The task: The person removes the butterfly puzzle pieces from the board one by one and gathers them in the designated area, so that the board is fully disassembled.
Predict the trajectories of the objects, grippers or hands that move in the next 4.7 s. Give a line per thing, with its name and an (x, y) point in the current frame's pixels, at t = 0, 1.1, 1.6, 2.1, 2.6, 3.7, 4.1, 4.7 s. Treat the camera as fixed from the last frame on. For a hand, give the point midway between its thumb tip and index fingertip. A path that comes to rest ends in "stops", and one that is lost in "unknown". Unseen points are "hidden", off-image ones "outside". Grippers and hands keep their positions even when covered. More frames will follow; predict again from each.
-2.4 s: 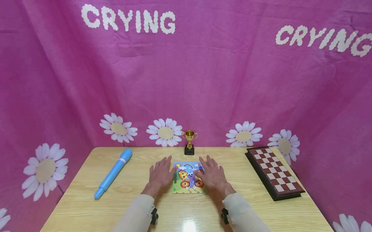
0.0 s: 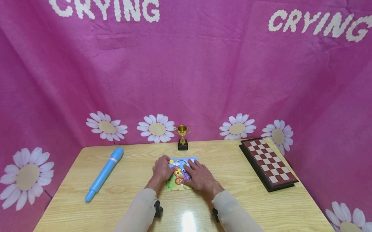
puzzle piece with yellow sun: (173, 162) (171, 167) (172, 179) (174, 191) (174, 199) stops
left hand: (176, 161) (171, 162) (172, 172) (174, 182) (174, 190) (175, 169) (180, 166) (182, 164)

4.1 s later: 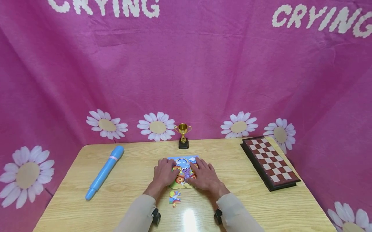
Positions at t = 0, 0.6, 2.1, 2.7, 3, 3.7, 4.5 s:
puzzle piece with rainbow: (183, 161) (183, 162) (182, 161) (178, 168) (177, 176) (186, 192) (190, 196)
left hand: (180, 165) (183, 163) (182, 159) (177, 164) (175, 173) (183, 187) (185, 187)

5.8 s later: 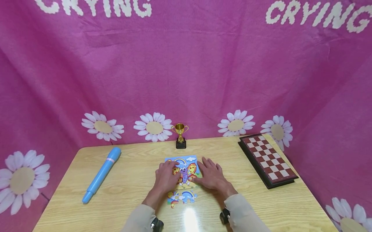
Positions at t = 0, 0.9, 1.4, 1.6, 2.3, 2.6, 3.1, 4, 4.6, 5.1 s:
puzzle piece with white cloud: (191, 160) (191, 160) (191, 160) (191, 160) (192, 160) (190, 160) (189, 160) (188, 177) (198, 192) (202, 194)
left hand: (182, 166) (189, 164) (190, 163) (191, 163) (190, 160) (190, 159) (189, 157) (188, 172) (197, 185) (201, 186)

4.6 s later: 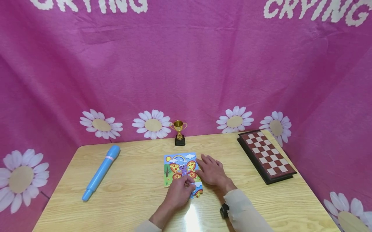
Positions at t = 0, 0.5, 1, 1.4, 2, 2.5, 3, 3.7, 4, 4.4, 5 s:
left hand: (196, 182) (200, 183) (197, 181) (183, 171) (174, 168) (174, 167) (174, 167) (174, 167) (173, 165) (170, 166) (169, 170)

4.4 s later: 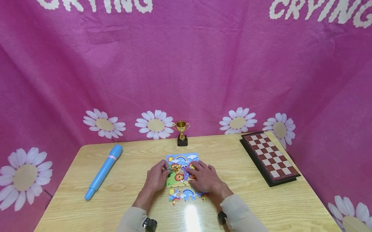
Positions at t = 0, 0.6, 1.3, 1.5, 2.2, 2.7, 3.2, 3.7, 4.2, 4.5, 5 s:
puzzle piece with wing and tree: (174, 168) (173, 171) (174, 191) (174, 197) (176, 208) stops
left hand: (173, 167) (171, 170) (172, 187) (173, 191) (175, 201) (175, 192) (178, 178) (180, 171) (182, 168) stops

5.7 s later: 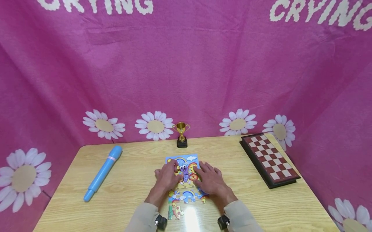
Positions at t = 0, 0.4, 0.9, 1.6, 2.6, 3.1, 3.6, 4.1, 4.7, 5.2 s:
puzzle piece with purple butterfly body: (184, 169) (184, 170) (182, 171) (185, 180) (191, 205) (192, 212) stops
left hand: (183, 168) (182, 165) (182, 162) (185, 173) (191, 195) (193, 199) (191, 183) (189, 173) (191, 170) (191, 170)

